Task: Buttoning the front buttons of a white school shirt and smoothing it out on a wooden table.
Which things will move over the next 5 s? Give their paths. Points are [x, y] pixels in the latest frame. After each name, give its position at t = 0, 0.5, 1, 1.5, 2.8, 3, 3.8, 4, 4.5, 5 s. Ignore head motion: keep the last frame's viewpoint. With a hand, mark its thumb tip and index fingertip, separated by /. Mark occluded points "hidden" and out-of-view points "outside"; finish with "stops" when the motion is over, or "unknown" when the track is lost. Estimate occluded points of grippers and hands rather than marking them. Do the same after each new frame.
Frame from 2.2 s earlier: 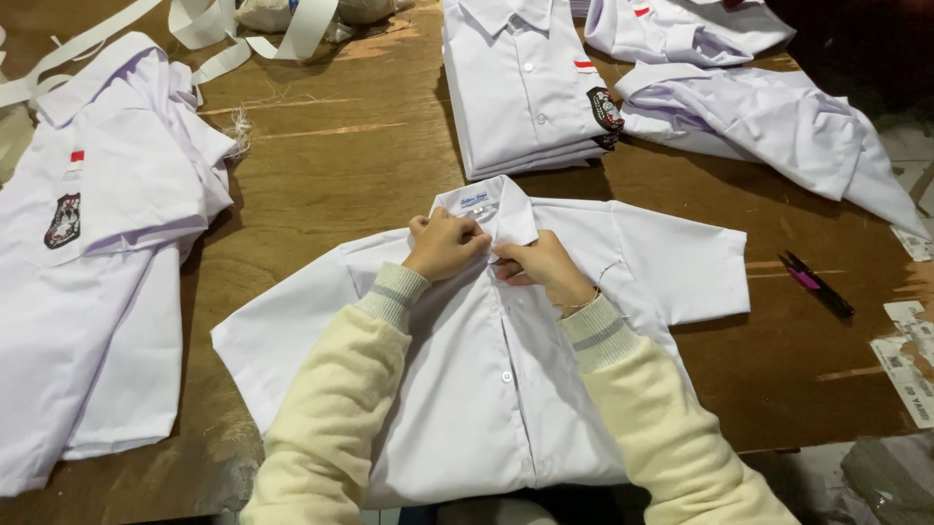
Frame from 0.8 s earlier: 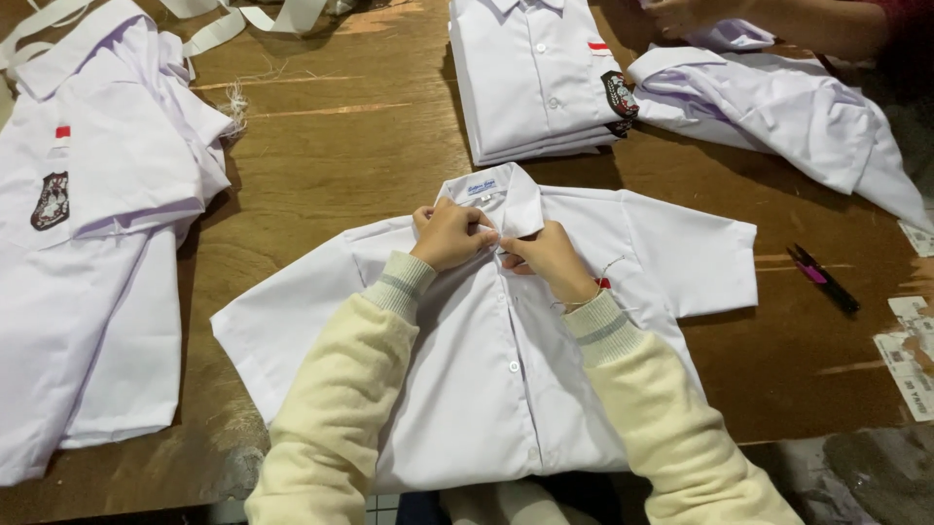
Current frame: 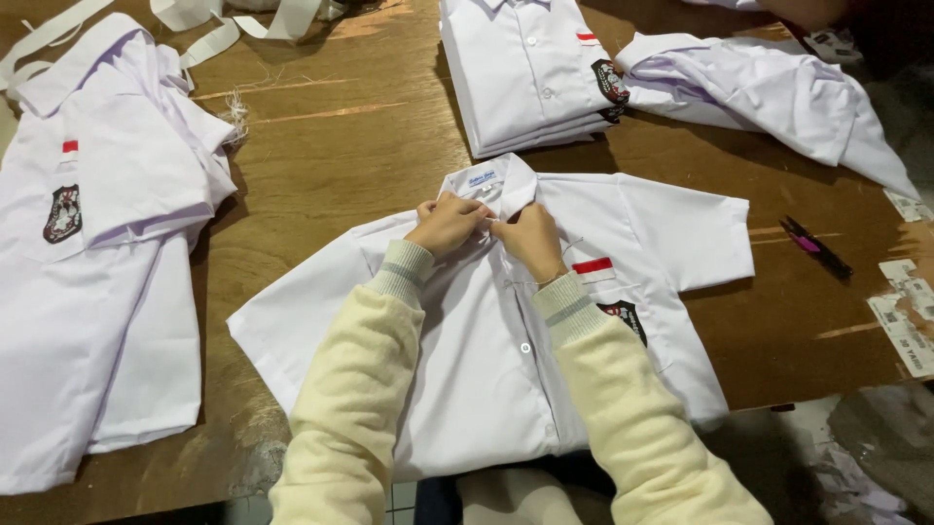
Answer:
left hand: [490, 213]/[493, 225] [483, 203]/[493, 217] [482, 203]/[491, 215] [480, 205]/[493, 217] [493, 251]/[490, 214] [490, 253]/[492, 217] [492, 234]/[489, 218] [491, 236]/[486, 215] [483, 241]/[479, 204] [493, 244]/[490, 213]

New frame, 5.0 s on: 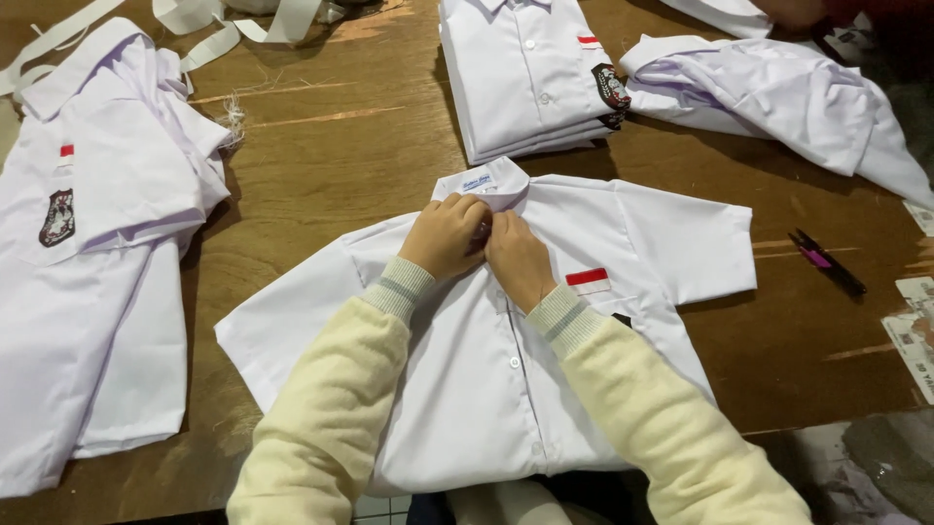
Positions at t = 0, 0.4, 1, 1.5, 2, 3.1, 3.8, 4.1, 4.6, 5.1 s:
left hand: [484, 250]/[481, 219] [493, 246]/[489, 221] [494, 237]/[485, 226] [495, 226]/[487, 223] stops
right hand: [497, 236]/[499, 230] [500, 236]/[502, 225] [505, 235]/[500, 226] [509, 237]/[500, 223] [509, 235]/[500, 223] [507, 223]/[508, 219] stops

